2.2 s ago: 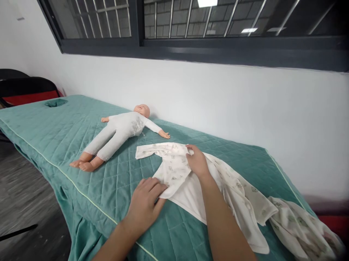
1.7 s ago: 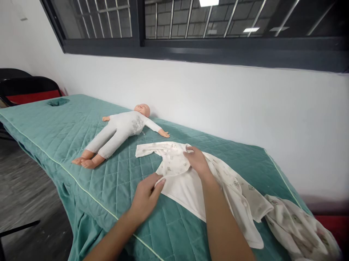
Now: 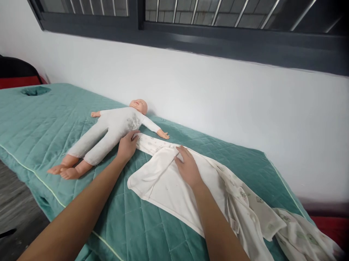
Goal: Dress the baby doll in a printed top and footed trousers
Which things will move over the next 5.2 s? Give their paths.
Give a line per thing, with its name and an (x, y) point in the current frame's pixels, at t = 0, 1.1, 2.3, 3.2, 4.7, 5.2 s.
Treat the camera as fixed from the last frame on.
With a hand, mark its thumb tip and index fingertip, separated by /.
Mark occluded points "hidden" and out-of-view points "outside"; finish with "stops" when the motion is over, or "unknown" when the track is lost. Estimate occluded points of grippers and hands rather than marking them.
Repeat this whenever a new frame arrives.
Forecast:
baby doll with white cloth body: (116, 122) (116, 122) (116, 122) (116, 122) (121, 119) (177, 143)
white printed baby top: (181, 188) (193, 193) (192, 192) (192, 190) (161, 160) (161, 160)
left hand: (138, 137)/(140, 132) (137, 140)/(137, 138) (136, 141)/(135, 137) (136, 142)/(136, 139) (108, 108)/(117, 116) (161, 136)/(164, 130)
right hand: (177, 156)/(176, 147) (251, 205)/(253, 204) (235, 185)/(231, 184) (244, 177)/(242, 175) (130, 100)/(134, 104) (186, 115)/(190, 120)

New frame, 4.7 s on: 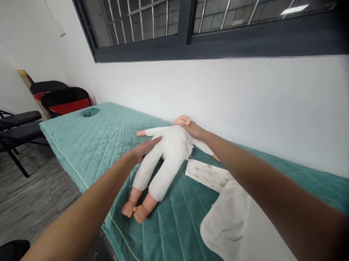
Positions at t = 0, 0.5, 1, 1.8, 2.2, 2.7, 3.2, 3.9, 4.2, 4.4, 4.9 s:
baby doll with white cloth body: (171, 143) (283, 198) outside (323, 238) outside outside outside outside (323, 247) (320, 250) (321, 251)
white printed baby top: (245, 214) (245, 214) (245, 214) (258, 249) outside outside (273, 253) outside outside outside outside
left hand: (163, 136)/(166, 140) (276, 196)/(242, 167) outside/(282, 212) (234, 194)/(232, 196) (222, 190)/(222, 188) (251, 202)/(244, 200) (233, 194)/(229, 193) (296, 201)/(287, 204) (318, 196)/(307, 192) (340, 215)/(327, 210) outside
right hand: (180, 122)/(181, 124) (283, 150)/(276, 151) unknown

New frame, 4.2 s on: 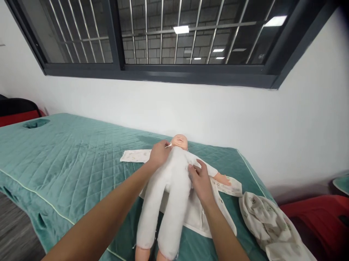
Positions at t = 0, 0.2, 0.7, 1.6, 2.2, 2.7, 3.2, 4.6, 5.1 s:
baby doll with white cloth body: (173, 170) (172, 171) (173, 172) (174, 172) (172, 169) (167, 168) (166, 170) (168, 175) (167, 175)
white printed baby top: (161, 174) (163, 174) (156, 165) (160, 177) (162, 163) (196, 201) (195, 194) (187, 177) (176, 172)
left hand: (171, 146)/(171, 147) (174, 151)/(174, 152) (157, 186)/(157, 172) (171, 166)/(173, 158) (211, 173)/(211, 169) (209, 169)/(212, 165) (204, 178)/(207, 173) (188, 156)/(187, 156) (183, 159)/(188, 153)

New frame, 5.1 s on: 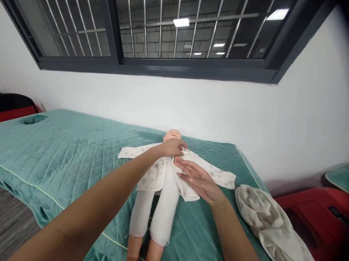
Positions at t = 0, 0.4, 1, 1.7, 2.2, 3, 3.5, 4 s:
white printed baby top: (176, 165) (176, 161) (166, 167) (167, 166) (169, 168) (165, 167) (168, 170) (170, 169)
left hand: (182, 153)/(187, 148) (174, 142)/(177, 140) (145, 159)/(149, 158) (143, 192)/(146, 179) (139, 193)/(144, 185) (139, 192)/(141, 192) (138, 192)/(141, 192) (152, 157)/(156, 156)
right hand: (189, 176)/(183, 161) (184, 170)/(183, 176) (177, 174)/(177, 159) (184, 195)/(190, 186) (195, 200)/(196, 191) (174, 188)/(168, 171) (192, 181)/(191, 174) (190, 163)/(185, 158)

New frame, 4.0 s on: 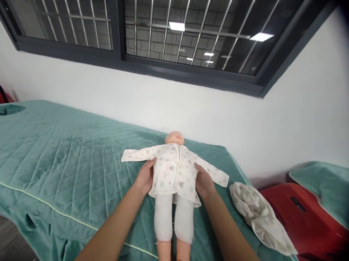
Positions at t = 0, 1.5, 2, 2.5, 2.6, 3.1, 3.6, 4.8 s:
baby doll with white cloth body: (174, 170) (177, 162) stops
white printed baby top: (174, 170) (177, 161) (177, 159) (176, 159) (176, 158) (175, 156) (179, 162) (196, 259)
white printed footed trousers: (258, 215) (258, 215) (258, 215) (258, 215) (258, 215) (258, 215) (258, 215) (249, 206)
left hand: (160, 158)/(162, 157) (134, 144)/(134, 141) (135, 146)/(130, 140) (150, 152)/(150, 147) (152, 153)/(153, 148) (161, 167)/(162, 161) (172, 178)/(173, 172) (141, 175)/(138, 172)
right hand: (193, 164)/(188, 159) (217, 160)/(218, 157) (212, 155)/(216, 152) unknown

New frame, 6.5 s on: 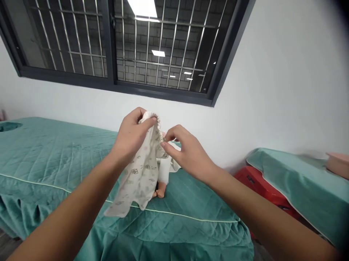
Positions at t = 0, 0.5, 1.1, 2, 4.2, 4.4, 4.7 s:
white printed footed trousers: (141, 168) (146, 164) (153, 182) (162, 185) (160, 179) (158, 177) (157, 172)
left hand: (157, 118)/(153, 123) (147, 139)/(151, 128) (161, 143)/(166, 143) (166, 177)/(171, 172) (168, 163)/(169, 165) (169, 158)/(169, 159) (170, 153)/(167, 156)
right hand: (162, 145)/(165, 144) (167, 134)/(165, 138) (164, 161)/(162, 163) (172, 151)/(163, 151) unknown

